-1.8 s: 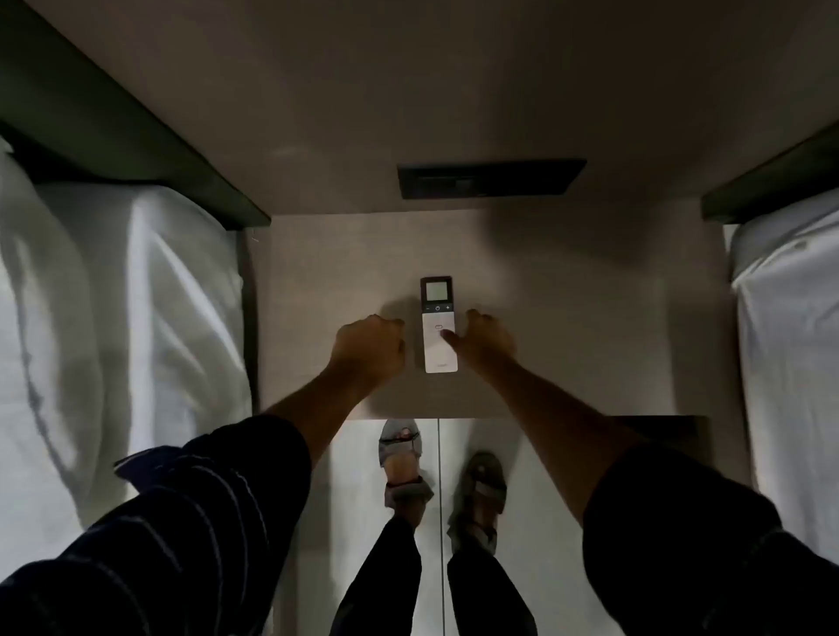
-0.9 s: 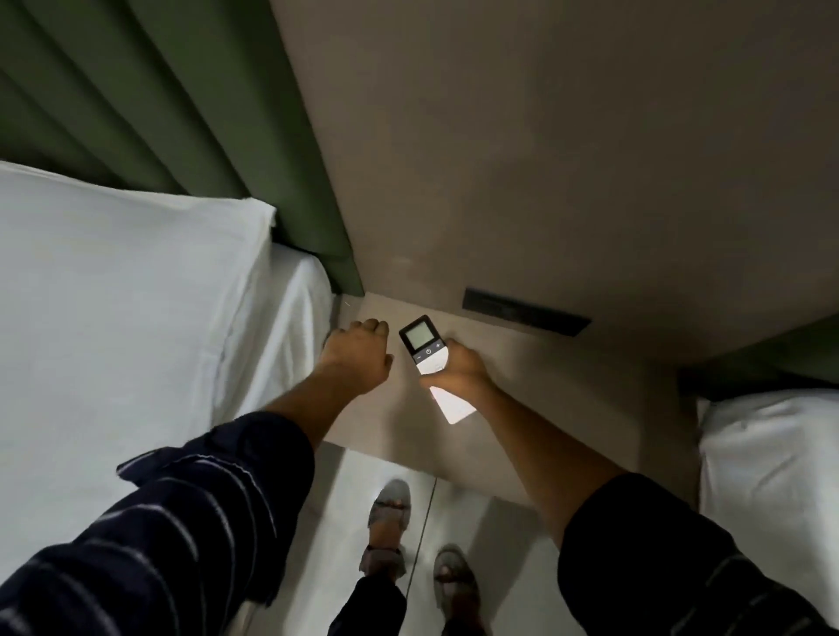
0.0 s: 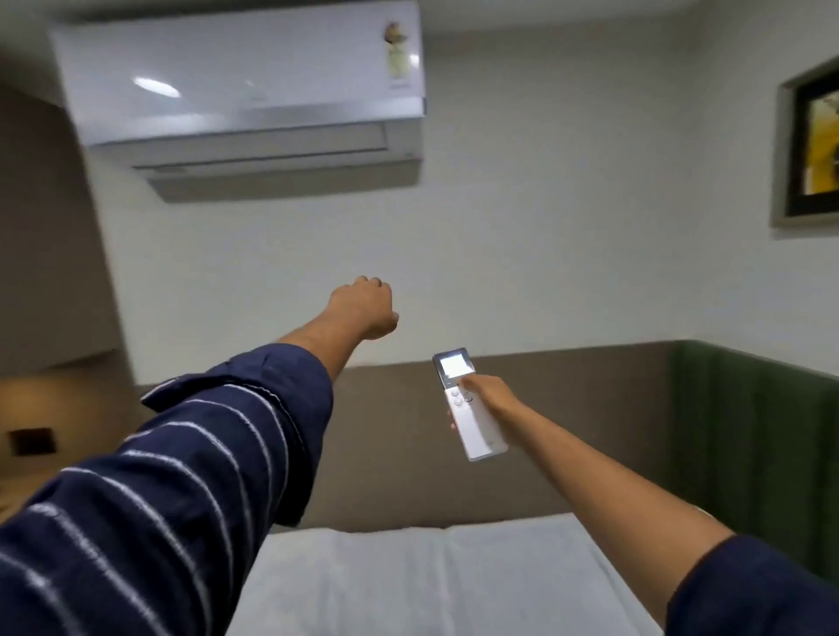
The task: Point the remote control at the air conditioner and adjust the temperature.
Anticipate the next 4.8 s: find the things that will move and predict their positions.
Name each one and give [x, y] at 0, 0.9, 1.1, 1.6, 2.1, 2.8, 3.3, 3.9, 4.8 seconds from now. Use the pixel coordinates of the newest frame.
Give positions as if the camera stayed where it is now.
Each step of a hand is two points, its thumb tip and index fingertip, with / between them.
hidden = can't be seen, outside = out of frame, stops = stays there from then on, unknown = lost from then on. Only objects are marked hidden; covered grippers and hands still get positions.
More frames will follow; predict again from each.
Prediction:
white air conditioner remote control: [469, 404] [346, 268] [343, 274] [335, 265] [312, 247] [297, 246] [298, 251] [302, 254] [309, 225]
left hand: [389, 308]/[379, 289] [266, 210]/[250, 173] [264, 212]/[248, 170] [257, 208]/[239, 168] [240, 201]/[220, 157] [230, 196]/[205, 161] [220, 198]/[198, 158] [234, 200]/[212, 158] [245, 156]/[223, 108]
right hand: [465, 394]/[453, 400] [337, 250]/[327, 261] [332, 254]/[322, 267] [333, 256]/[318, 256] [305, 233]/[289, 238] [294, 239]/[276, 238] [292, 244]/[278, 244] [297, 245]/[282, 247] [305, 215]/[287, 220]

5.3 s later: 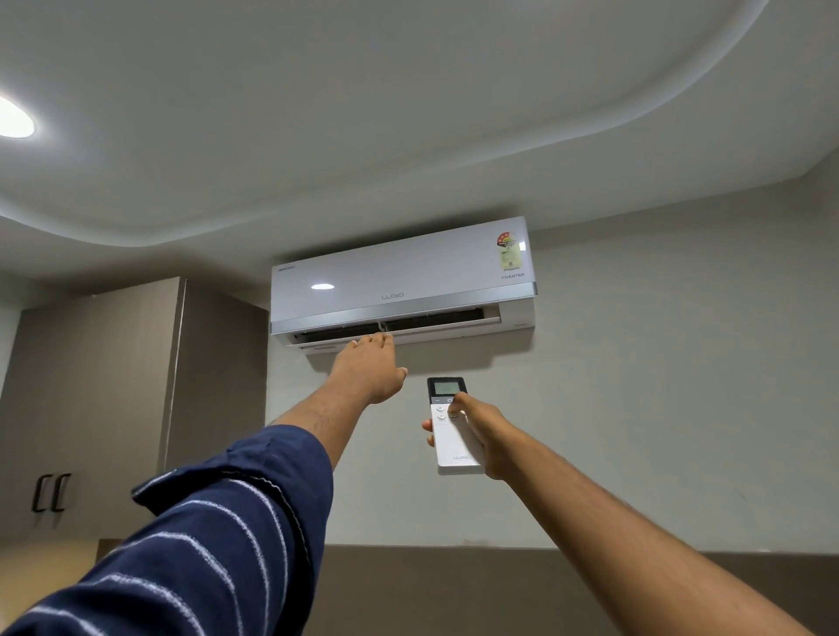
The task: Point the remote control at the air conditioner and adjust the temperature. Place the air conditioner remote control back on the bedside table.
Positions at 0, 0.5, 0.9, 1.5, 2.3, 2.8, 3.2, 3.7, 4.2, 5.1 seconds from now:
white air conditioner remote control: [455, 424] [452, 425] [450, 427] [447, 416] [455, 418] [525, 472] outside hidden hidden hidden
left hand: [402, 366]/[387, 330] [398, 371]/[383, 334] [398, 371]/[381, 334] [390, 372]/[375, 335] [393, 370]/[378, 333] [461, 435]/[444, 398] [679, 555]/[646, 499] outside unknown
right hand: [453, 416]/[437, 419] [451, 418]/[435, 419] [448, 420]/[432, 421] [444, 410]/[428, 412] [452, 411]/[435, 415] [528, 468]/[513, 465] outside/[767, 631] unknown

